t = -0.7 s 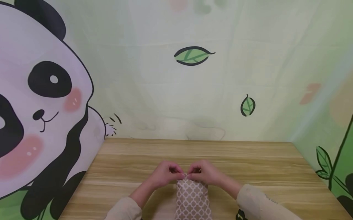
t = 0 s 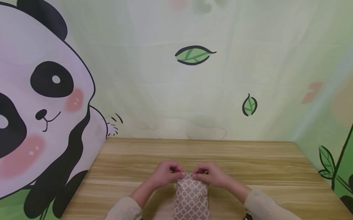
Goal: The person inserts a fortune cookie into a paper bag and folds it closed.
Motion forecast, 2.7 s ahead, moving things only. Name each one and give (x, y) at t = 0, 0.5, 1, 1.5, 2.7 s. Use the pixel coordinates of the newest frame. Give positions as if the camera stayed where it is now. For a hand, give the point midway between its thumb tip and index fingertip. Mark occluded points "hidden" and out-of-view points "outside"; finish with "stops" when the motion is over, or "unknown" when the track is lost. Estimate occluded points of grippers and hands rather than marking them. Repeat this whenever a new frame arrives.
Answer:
right hand: (190, 171) (193, 173) (197, 174) (195, 173) (199, 172)

